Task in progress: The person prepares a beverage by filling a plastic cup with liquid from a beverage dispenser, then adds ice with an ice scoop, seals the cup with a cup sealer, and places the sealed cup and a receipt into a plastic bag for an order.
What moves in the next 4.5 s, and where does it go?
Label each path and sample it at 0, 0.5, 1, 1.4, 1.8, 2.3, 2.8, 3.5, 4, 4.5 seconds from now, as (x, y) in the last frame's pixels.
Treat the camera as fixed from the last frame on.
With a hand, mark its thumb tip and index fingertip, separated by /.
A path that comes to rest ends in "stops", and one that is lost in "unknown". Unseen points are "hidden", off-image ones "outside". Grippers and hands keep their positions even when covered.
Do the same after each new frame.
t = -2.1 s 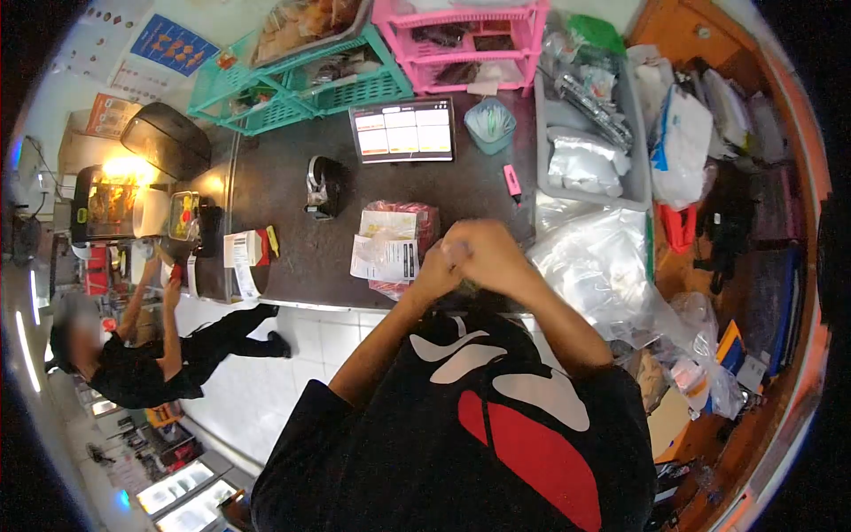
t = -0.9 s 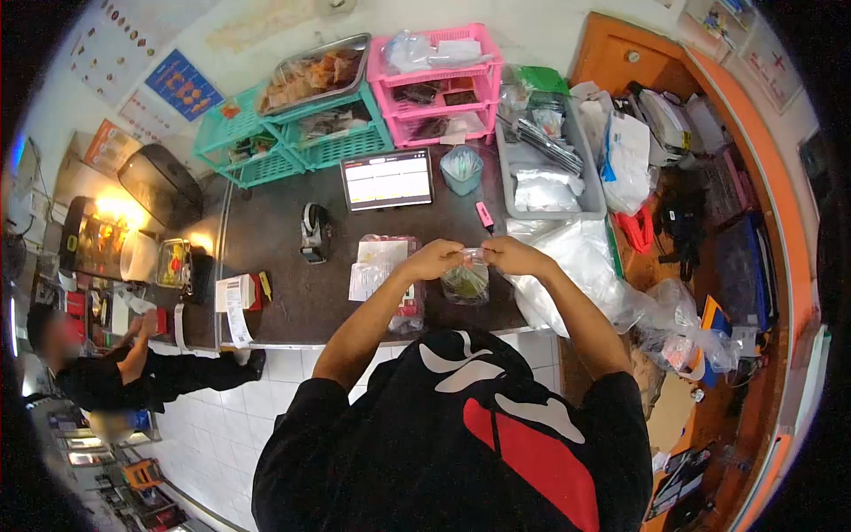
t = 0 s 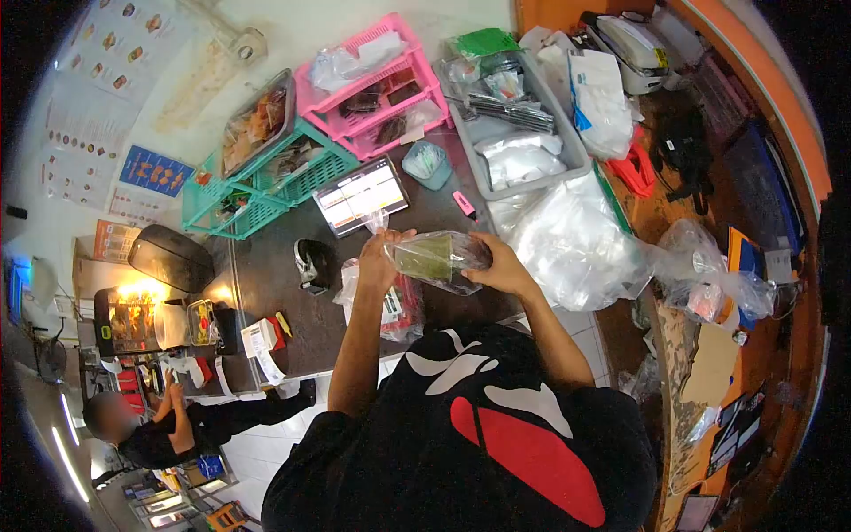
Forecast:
plastic cup of green drink: (433, 258) (455, 269) (445, 270) (440, 262) (472, 255) (492, 253) (498, 259) (438, 216) (445, 229) (445, 229)
clear plastic cup bag: (428, 257) (441, 268) (431, 265) (429, 269) (454, 266) (474, 260) (480, 265) (469, 272) (470, 268) (469, 275)
left hand: (380, 229)/(390, 240) (393, 245)/(403, 237) (414, 258)/(416, 243) (450, 293)/(448, 268) (464, 309)/(465, 287) (465, 279)/(442, 263) (452, 270)/(456, 278) (442, 283)/(432, 286) (448, 285)/(438, 292) (449, 277)/(444, 279)
right hand: (466, 275)/(474, 232) (476, 295)/(479, 250) (454, 251)/(455, 247) (483, 287)/(475, 284) (474, 254)/(460, 233) (505, 254)/(483, 228) (507, 254)/(494, 237) (440, 221)/(433, 196) (506, 246)/(500, 246) (484, 269)/(481, 266)

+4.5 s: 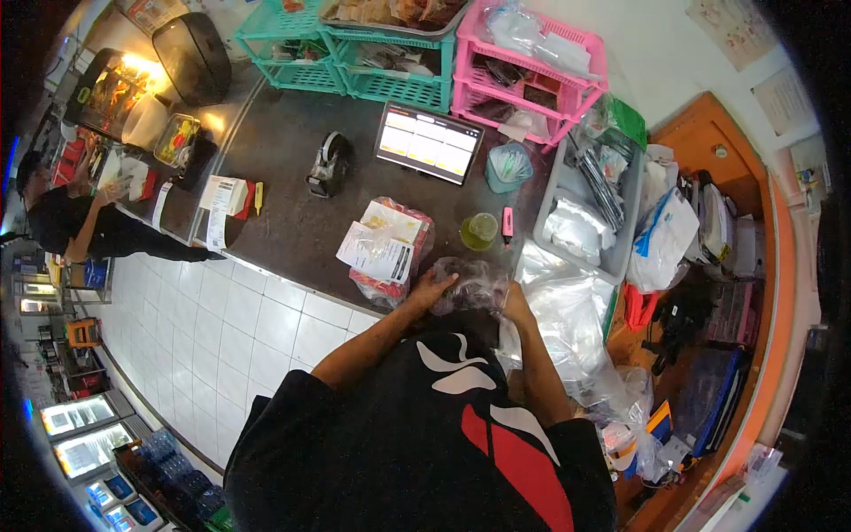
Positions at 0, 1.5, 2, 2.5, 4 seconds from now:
plastic cup of green drink: (479, 231) (476, 230) (516, 287) (535, 310) (441, 263)
clear plastic cup bag: (471, 286) (468, 284) (460, 287) (464, 311) (440, 255)
left hand: (455, 276)/(442, 270) (448, 286)/(439, 269) (452, 316)/(459, 303) (452, 299)/(468, 291) (447, 222)/(462, 229)
right hand: (489, 293)/(487, 288) (482, 236)/(481, 213) (541, 275)/(530, 251) (563, 305)/(547, 275) (450, 267)/(475, 250)

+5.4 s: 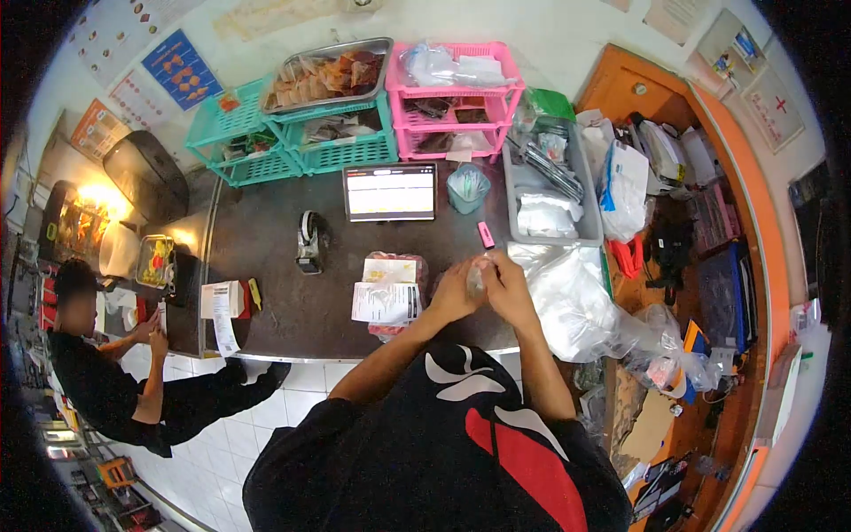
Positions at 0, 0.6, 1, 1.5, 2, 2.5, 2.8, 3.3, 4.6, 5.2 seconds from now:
plastic cup of green drink: (475, 283) (464, 291) (474, 301) (534, 301) (557, 319) (478, 295) (480, 296) (490, 298) (492, 308) (483, 319)
clear plastic cup bag: (477, 277) (468, 280) (476, 297) (542, 301) (556, 314) (481, 292) (481, 290) (490, 294) (493, 302) (484, 314)
left hand: (483, 293)/(478, 258) (471, 278)/(471, 270) (487, 284)/(488, 276) (552, 300)/(552, 291) (554, 277)/(562, 271) (467, 291)/(464, 288) (478, 291)/(475, 283) (484, 293)/(486, 284) (492, 287)/(485, 278) (485, 301)/(485, 295)
right hand: (483, 263)/(480, 261) (485, 238)/(496, 251) (500, 277)/(501, 268) (568, 326)/(548, 347) (560, 280)/(556, 269) (490, 283)/(494, 276) (486, 300)/(488, 290) (498, 286)/(501, 282) (502, 290)/(501, 288) (492, 278)/(495, 281)

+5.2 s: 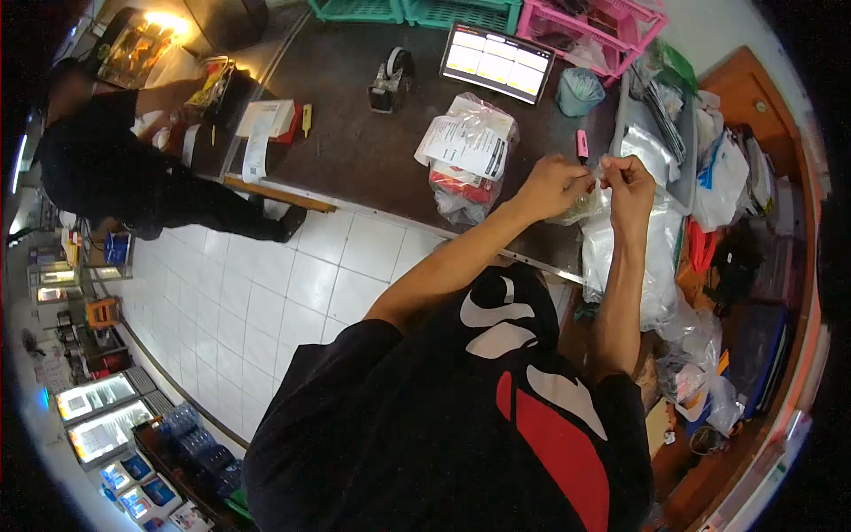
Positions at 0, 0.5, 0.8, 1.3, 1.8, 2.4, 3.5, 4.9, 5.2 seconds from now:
plastic cup of green drink: (576, 205) (572, 207) (568, 205) (566, 202) (571, 203) (571, 207) (566, 184) (525, 182) (524, 182)
clear plastic cup bag: (580, 199) (574, 201) (568, 199) (567, 196) (571, 197) (570, 202) (561, 179) (522, 180) (523, 179)
left hand: (586, 185)/(587, 179) (593, 183)/(594, 178) (591, 176)/(591, 171) (596, 168)/(593, 165) (605, 185)/(600, 182) (607, 196)/(606, 192) (583, 156)/(582, 154) (542, 142)/(537, 142) (559, 157)/(558, 164)
right hand: (605, 160)/(606, 166) (599, 182)/(602, 191) (596, 181)/(600, 189) (594, 177)/(597, 172) (606, 191)/(609, 187) (615, 202)/(617, 200) (598, 147)/(602, 133) (589, 99)/(587, 98) (598, 113)/(595, 112)

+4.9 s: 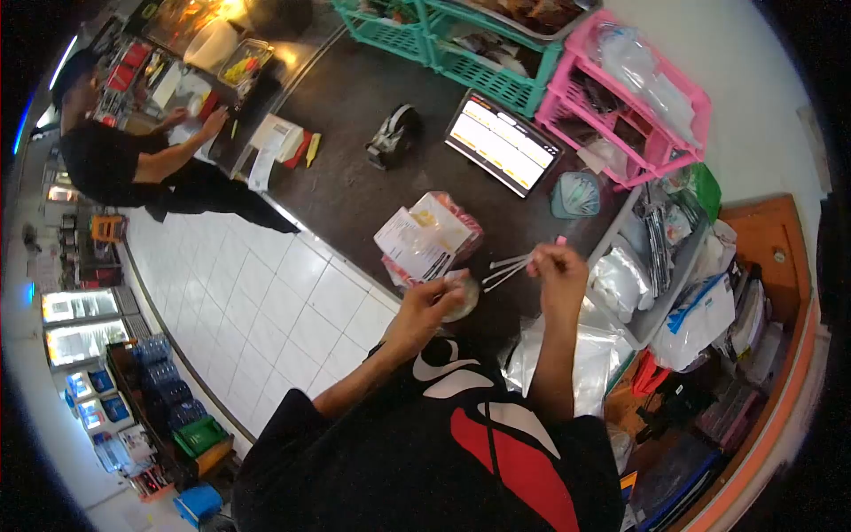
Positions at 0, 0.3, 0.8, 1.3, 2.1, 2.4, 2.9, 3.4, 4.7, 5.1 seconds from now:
plastic cup of green drink: (459, 297) (457, 298) (460, 303) (457, 307) (353, 288) (348, 233) (365, 212) stops
clear plastic cup bag: (459, 293) (459, 293) (463, 298) (459, 302) (354, 283) (350, 230) (365, 211) stops
bag of red food boxes with receipt: (427, 241) (427, 241) (427, 241) (427, 241) (413, 253) (418, 244) (437, 236) (442, 240) (433, 256) (431, 255)
wrapped straw: (507, 277) (499, 294) (489, 281) (477, 290) hidden hidden hidden hidden hidden hidden
left hand: (460, 292)/(465, 282) (472, 309)/(473, 310) (472, 293)/(474, 304) (467, 294)/(466, 303) (344, 289)/(347, 298) (334, 240)/(337, 247) (410, 249)/(416, 230) (412, 246)/(414, 237) (408, 257)/(411, 257) (402, 239)/(415, 242)
right hand: (542, 250)/(542, 247) (539, 272)/(538, 268) (499, 274)/(493, 271) (497, 285)/(497, 258) (422, 237)/(426, 236) (445, 218)/(445, 227) (428, 241)/(428, 243) (428, 246)/(436, 238) (417, 251)/(422, 249) (415, 250)/(418, 257)

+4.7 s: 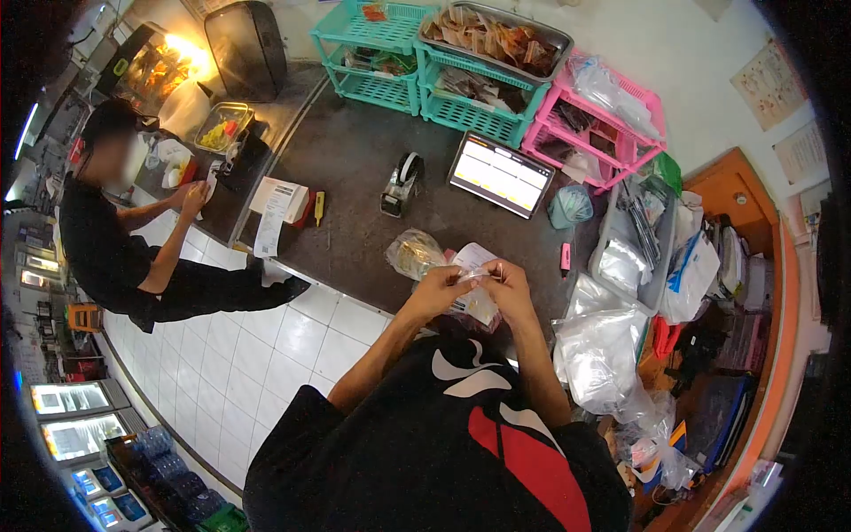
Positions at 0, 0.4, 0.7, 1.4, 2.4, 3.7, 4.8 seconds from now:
bag of red food boxes with receipt: (476, 283) (476, 283) (475, 284) (473, 279) (467, 275) (454, 279) (466, 285)
left hand: (471, 285)/(469, 285) (463, 269)/(473, 270) (468, 277)/(471, 281) (451, 271)/(466, 279) (443, 286)/(441, 279) (447, 264)/(449, 259) (454, 272)/(453, 271)
right hand: (477, 277)/(481, 275) (478, 276)/(481, 281) (493, 269)/(492, 266) (482, 298)/(486, 293) (466, 289)/(469, 284) (462, 262)/(458, 254) (457, 280)/(466, 269)

